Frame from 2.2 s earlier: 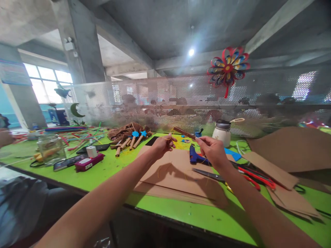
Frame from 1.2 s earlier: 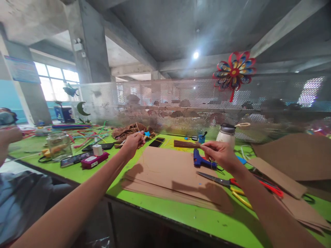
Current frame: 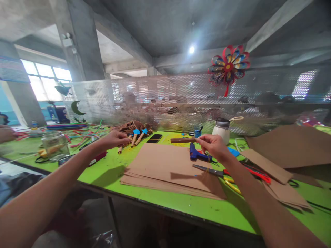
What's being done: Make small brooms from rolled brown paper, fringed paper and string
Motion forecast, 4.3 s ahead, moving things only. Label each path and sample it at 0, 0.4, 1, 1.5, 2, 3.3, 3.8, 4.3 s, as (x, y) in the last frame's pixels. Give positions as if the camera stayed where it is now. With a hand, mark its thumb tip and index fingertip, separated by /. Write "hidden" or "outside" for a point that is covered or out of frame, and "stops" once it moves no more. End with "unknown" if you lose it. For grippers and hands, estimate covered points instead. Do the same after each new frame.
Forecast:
folded brown paper strip: (183, 141) (180, 141) (178, 145) (178, 150) (178, 152) (177, 153) (181, 157) (183, 158)
yellow string: (165, 140) (188, 141) (189, 146) (194, 146) (187, 154) (192, 152) (193, 154) (193, 156)
right hand: (197, 140)/(197, 144) (192, 142)/(192, 144) (190, 151)/(188, 149) (196, 145)/(196, 147) (188, 155)/(189, 158) (197, 150)/(202, 155) (194, 143)/(201, 147) (195, 144)/(202, 147)

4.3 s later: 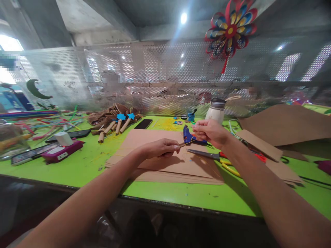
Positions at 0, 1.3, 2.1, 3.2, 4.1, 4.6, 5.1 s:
folded brown paper strip: (176, 145) (162, 130) (155, 132) (156, 139) (154, 135) (167, 146) (168, 149)
yellow string: (188, 142) (156, 151) (160, 149) (157, 156) (152, 156) (154, 190) (153, 187)
left hand: (180, 149)/(178, 155) (165, 119)/(165, 119) (152, 121)/(155, 119) (153, 128)/(153, 130) (155, 124)/(157, 126) (177, 136)/(179, 137) (179, 139)/(183, 141)
right hand: (190, 128)/(198, 131) (163, 146)/(166, 148) (160, 156)/(163, 159) (153, 163)/(160, 173) (157, 166)/(161, 172) (181, 131)/(180, 133) (197, 127)/(197, 131)

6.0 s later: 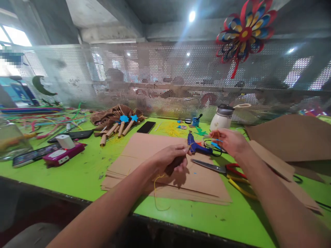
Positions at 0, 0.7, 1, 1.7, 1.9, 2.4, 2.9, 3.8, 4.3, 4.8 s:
folded brown paper strip: (176, 163) (160, 146) (158, 147) (157, 147) (167, 145) (173, 151) (172, 152) (172, 144) (172, 141) (180, 148)
yellow string: (156, 193) (161, 165) (164, 170) (162, 182) (163, 211) (166, 191) (167, 197) (173, 193) (168, 187) (162, 197)
left hand: (190, 153)/(191, 158) (160, 133)/(162, 133) (155, 135)/(157, 134) (156, 134)/(157, 133) (168, 131)/(167, 132) (174, 137)/(175, 136) (172, 136)/(173, 135) (177, 140)/(178, 139) (181, 138)/(182, 138) (182, 152)/(184, 153)
right hand: (218, 130)/(217, 131) (156, 174)/(159, 186) (162, 187)/(170, 199) (180, 195)/(181, 195) (189, 140)/(188, 145) (168, 157)/(169, 164) (168, 160)/(168, 166) (169, 156)/(171, 165) (168, 173)/(169, 169) (189, 152)/(181, 144)

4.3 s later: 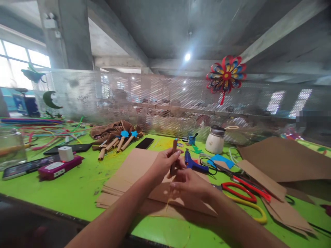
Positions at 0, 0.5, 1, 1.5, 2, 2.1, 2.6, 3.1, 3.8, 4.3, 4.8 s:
folded brown paper strip: (173, 156) (180, 163) (182, 164) (161, 147) (146, 144) (137, 133) (159, 151) (165, 164) (170, 177) (167, 179) (172, 180)
yellow string: (168, 203) (161, 216) (160, 218) (135, 207) (131, 199) (131, 197) (177, 155) (176, 175) (193, 186) (172, 181) (181, 182)
left hand: (181, 153)/(182, 154) (182, 167)/(183, 169) (185, 171)/(185, 177) (162, 155)/(162, 155) (139, 148)/(144, 147) (128, 133)/(132, 134) (156, 156)/(162, 155) (164, 168)/(165, 172) (170, 181)/(170, 180) (166, 181)/(168, 182) (174, 179)/(171, 183)
right hand: (169, 187)/(169, 184) (188, 166)/(181, 158) (191, 166)/(188, 164) (202, 149)/(192, 158) (193, 162)/(187, 164) (188, 166)/(180, 165) (193, 156)/(189, 152) (183, 171)/(182, 175) (214, 190)/(215, 197) (172, 180)/(175, 183) (183, 175)/(180, 170)

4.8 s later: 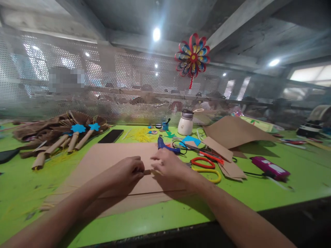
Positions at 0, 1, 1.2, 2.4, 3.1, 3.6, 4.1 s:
folded brown paper strip: (142, 173) (139, 175) (140, 175) (139, 175) (136, 159) (139, 172) (139, 179)
yellow string: (152, 172) (155, 176) (156, 176) (155, 177) (149, 164) (153, 172) (155, 179)
small brown paper sheet: (218, 149) (218, 149) (222, 146) (219, 133) (136, 189) (149, 184) (148, 185)
left hand: (145, 172)/(142, 176) (140, 176)/(141, 175) (140, 175)/(141, 176) (137, 177)/(141, 175) (137, 161)/(140, 162) (139, 174)/(142, 175) (139, 180)/(140, 181)
right hand: (153, 165)/(151, 161) (215, 151)/(219, 152) (221, 145)/(224, 148) (227, 127)/(225, 131) (136, 204)/(136, 201) (161, 188)/(162, 188) (188, 170)/(185, 168)

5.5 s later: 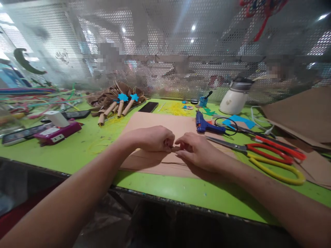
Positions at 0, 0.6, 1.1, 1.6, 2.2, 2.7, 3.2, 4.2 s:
folded brown paper strip: (171, 148) (170, 150) (168, 150) (166, 149) (165, 143) (165, 145) (165, 146) (166, 148)
yellow string: (176, 148) (179, 149) (188, 151) (187, 149) (182, 144) (182, 146) (182, 147) (180, 149)
blue hot glue gun: (204, 125) (204, 125) (202, 125) (207, 114) (202, 122) (204, 130) (200, 132) (200, 131)
left hand: (170, 150)/(168, 149) (170, 149)/(168, 150) (171, 150)/(168, 151) (169, 149)/(167, 149) (166, 144)/(167, 145) (167, 146)/(168, 145) (166, 148)/(166, 145) (170, 146)/(167, 146)
right hand: (178, 152)/(175, 149) (181, 140)/(179, 140) (208, 131)/(203, 125) (207, 124)/(207, 117) (208, 126)/(204, 137) (209, 134)/(206, 143) (204, 136)/(200, 144) (205, 137)/(202, 145)

